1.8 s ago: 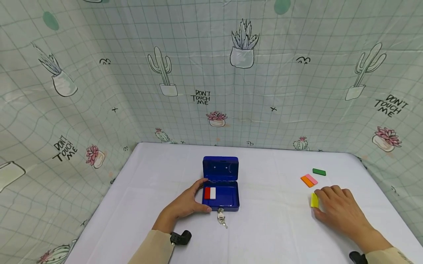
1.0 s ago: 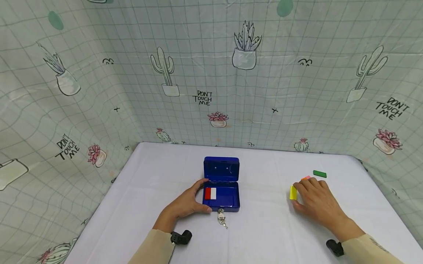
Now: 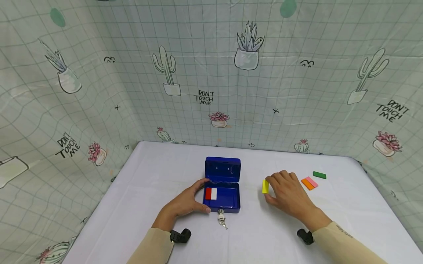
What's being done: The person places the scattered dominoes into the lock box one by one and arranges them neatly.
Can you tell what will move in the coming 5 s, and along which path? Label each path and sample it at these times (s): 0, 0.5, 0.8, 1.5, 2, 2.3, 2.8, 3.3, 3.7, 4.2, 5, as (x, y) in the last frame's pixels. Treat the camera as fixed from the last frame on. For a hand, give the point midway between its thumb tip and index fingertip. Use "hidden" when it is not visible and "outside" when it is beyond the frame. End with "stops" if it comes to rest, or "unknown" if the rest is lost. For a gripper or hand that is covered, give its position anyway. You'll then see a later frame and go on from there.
yellow domino: (265, 186) (247, 186) (236, 187) (225, 189) (222, 191) (221, 192) stops
right hand: (267, 186) (249, 185) (238, 187) (227, 189) (225, 190) (223, 191) (223, 193) (223, 194) (222, 194) (221, 193) (223, 189)

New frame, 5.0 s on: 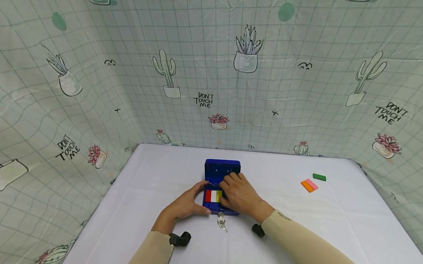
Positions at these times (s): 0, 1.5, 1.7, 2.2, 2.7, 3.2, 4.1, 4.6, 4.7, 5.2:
right hand: (223, 191) (258, 181) (268, 180) (290, 183) (309, 192) (309, 197) (305, 194) (302, 186) stops

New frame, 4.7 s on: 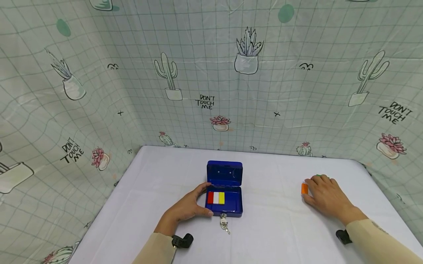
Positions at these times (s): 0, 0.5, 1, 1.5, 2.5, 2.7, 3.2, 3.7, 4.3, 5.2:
orange domino: (305, 189) (304, 189) (304, 188) (303, 186) (296, 181) (292, 181) (284, 183) (277, 185) (269, 188) (258, 189)
right hand: (304, 187) (303, 188) (304, 187) (304, 185) (298, 179) (294, 179) (285, 181) (279, 183) (271, 186) (260, 188)

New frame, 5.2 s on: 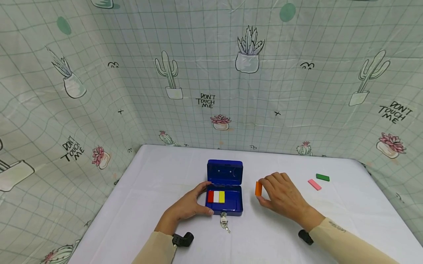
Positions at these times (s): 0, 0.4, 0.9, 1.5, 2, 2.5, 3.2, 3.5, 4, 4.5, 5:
orange domino: (258, 188) (251, 189) (243, 191) (238, 191) (232, 192) (230, 194) (229, 196) stops
right hand: (260, 187) (252, 188) (245, 189) (239, 190) (234, 191) (231, 193) stops

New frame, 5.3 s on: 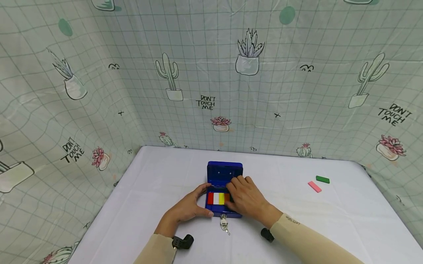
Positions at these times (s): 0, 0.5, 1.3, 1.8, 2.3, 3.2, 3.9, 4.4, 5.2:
right hand: (229, 194) (232, 189) (262, 182) (284, 180) (301, 183) (307, 187) (309, 187) (312, 188) (314, 188)

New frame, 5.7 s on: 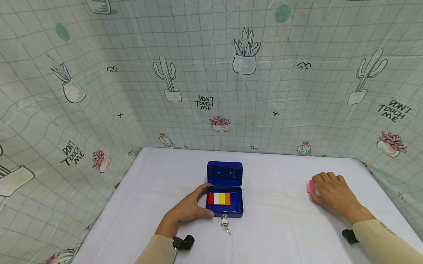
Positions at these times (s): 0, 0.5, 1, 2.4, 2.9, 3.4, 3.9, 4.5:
pink domino: (311, 186) (308, 186) (304, 186) (290, 187) (286, 187) (281, 189) (274, 189) (269, 191)
right hand: (313, 186) (310, 185) (306, 185) (293, 185) (289, 186) (284, 188) (278, 188) (272, 189)

